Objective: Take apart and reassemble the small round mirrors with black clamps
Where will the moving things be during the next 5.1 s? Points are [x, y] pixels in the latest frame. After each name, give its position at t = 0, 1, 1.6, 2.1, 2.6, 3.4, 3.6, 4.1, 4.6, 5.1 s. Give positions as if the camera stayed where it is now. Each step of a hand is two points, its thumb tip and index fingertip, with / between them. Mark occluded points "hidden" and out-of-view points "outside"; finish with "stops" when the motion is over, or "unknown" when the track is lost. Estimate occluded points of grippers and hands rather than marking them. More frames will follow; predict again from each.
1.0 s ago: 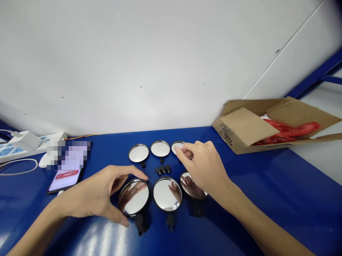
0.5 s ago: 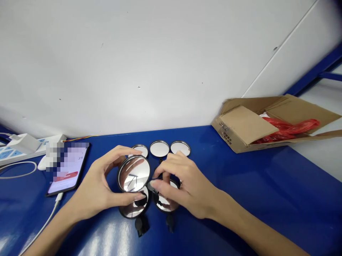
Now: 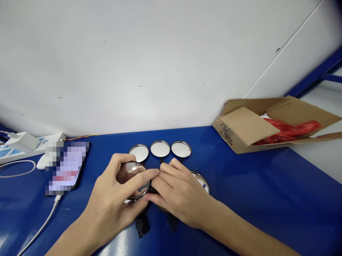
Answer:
round mirror with black rim: [134, 179] [121, 167] [121, 166] [122, 166] [127, 170] [135, 171] [161, 146] [182, 145] stops
small black clamp: [152, 188] hidden [174, 168] stops
left hand: [143, 185]/[156, 172] [133, 170]/[137, 159] [133, 167]/[139, 158] [133, 167]/[139, 159] [136, 170]/[141, 151] [139, 174]/[144, 147] [140, 168]/[133, 136] [136, 165]/[133, 140] [135, 165]/[138, 148] [136, 166]/[139, 147]
right hand: [142, 193]/[153, 187] [179, 141]/[171, 147] [171, 160]/[175, 168] [170, 158]/[178, 170] [171, 156]/[171, 163] [150, 181]/[155, 180] [169, 155]/[172, 160] [183, 152]/[189, 161] [184, 158]/[188, 163] [183, 149]/[191, 163]

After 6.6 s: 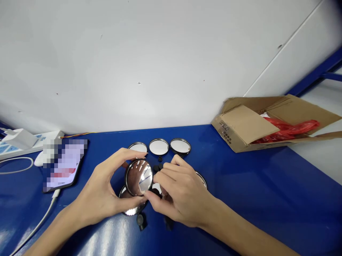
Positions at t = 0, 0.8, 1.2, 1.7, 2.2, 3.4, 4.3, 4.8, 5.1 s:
round mirror with black rim: [139, 177] [133, 178] [132, 183] [132, 198] [132, 192] [130, 187] [113, 181] [125, 194] [132, 212]
small black clamp: [155, 192] [150, 190] [148, 195] [148, 214] [149, 205] [153, 190] [168, 157] [175, 154] [174, 155]
left hand: [143, 190]/[146, 157] [145, 181]/[147, 157] [142, 188]/[158, 170] [126, 219]/[171, 198] [139, 205]/[166, 191] [142, 189]/[157, 170] [131, 179]/[140, 175] [131, 195]/[158, 186] [135, 218]/[171, 204]
right hand: [145, 190]/[163, 196] [140, 190]/[156, 192] [139, 208]/[156, 198] [145, 231]/[142, 235] [140, 215]/[162, 218] [151, 192]/[157, 198] [162, 158]/[156, 158] [170, 152]/[168, 154] [170, 154]/[166, 156]

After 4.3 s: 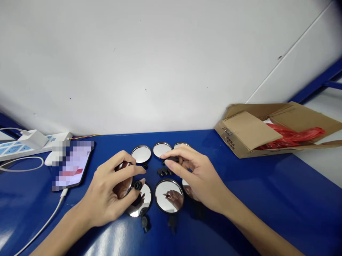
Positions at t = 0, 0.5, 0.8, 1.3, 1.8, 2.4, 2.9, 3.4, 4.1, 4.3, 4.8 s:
round mirror with black rim: [122, 181] [133, 193] [139, 212] [137, 204] [137, 199] [137, 199] [138, 198] [135, 191] [139, 185] [144, 165] [161, 149]
small black clamp: [173, 159] [179, 157] [179, 159] hidden hidden [178, 168] [176, 170] [175, 171] stops
left hand: [137, 180]/[145, 176] [136, 196]/[163, 188] [140, 219]/[175, 206] [138, 206]/[167, 193] [142, 199]/[163, 185] [139, 201]/[167, 183] [141, 200]/[166, 183] [139, 192]/[163, 175] [146, 186]/[155, 160] [139, 174]/[145, 146] [133, 163]/[137, 156]
right hand: [167, 161]/[162, 160] [174, 156]/[172, 158] [173, 157]/[170, 159] [175, 160]/[179, 166] [175, 162]/[181, 166] [181, 161]/[182, 167] [179, 164]/[178, 170] [177, 160]/[176, 167] [150, 195]/[154, 191] [159, 176]/[160, 176] [167, 158]/[169, 160]

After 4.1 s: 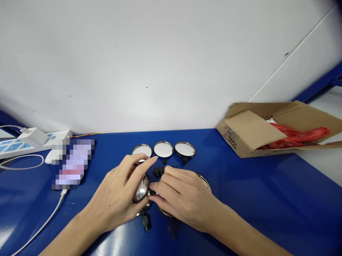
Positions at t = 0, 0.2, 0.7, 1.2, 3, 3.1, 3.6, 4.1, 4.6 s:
round mirror with black rim: [139, 185] [144, 165] [162, 148] stops
left hand: [147, 185]/[156, 159] [140, 173]/[146, 145] [133, 162]/[138, 156] [130, 161]/[136, 162] unknown
right hand: [151, 194]/[155, 191] [160, 176]/[161, 176] [168, 157]/[170, 159] [166, 158]/[172, 160] [180, 151]/[178, 155] [178, 154]/[177, 158] [165, 192]/[164, 182] [169, 179]/[168, 177] [171, 177]/[170, 177]

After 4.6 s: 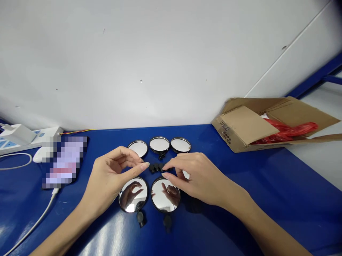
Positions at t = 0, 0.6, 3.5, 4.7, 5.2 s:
round mirror with black rim: [133, 196] [133, 196] [133, 196] [128, 187] [133, 169]
small black clamp: [141, 218] [141, 218] [140, 210] [150, 197] [159, 169]
right hand: [166, 174]/[165, 174] [167, 166]/[166, 169] [140, 221]/[147, 230] [148, 198]/[154, 201] [154, 171]/[156, 175]

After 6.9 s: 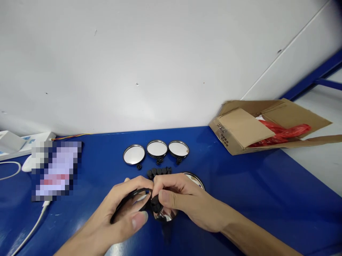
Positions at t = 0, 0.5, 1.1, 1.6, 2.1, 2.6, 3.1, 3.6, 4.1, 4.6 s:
round mirror with black rim: [131, 206] [120, 180] [118, 181] [118, 179] [109, 172] [110, 171] [112, 172] [113, 172] [127, 191] [171, 137]
small black clamp: [157, 203] [174, 152] [175, 157] [150, 175] [138, 183] [138, 182] [141, 180] [142, 179] [144, 179] [146, 178]
left hand: [141, 205]/[153, 190] [135, 173]/[136, 166] [133, 174]/[134, 165] [132, 173]/[135, 164] [122, 162]/[125, 160] [124, 163]/[125, 166] [125, 163]/[127, 161] [128, 166]/[129, 162] [132, 186]/[141, 168] [132, 174]/[125, 148]
right hand: [157, 197]/[162, 208] [173, 152]/[168, 151] [171, 158]/[167, 155] [156, 173]/[157, 173] [135, 180]/[138, 184] [130, 195]/[138, 181] [137, 186]/[139, 184] [140, 185]/[138, 182] [145, 193]/[143, 184] [184, 148]/[179, 147]

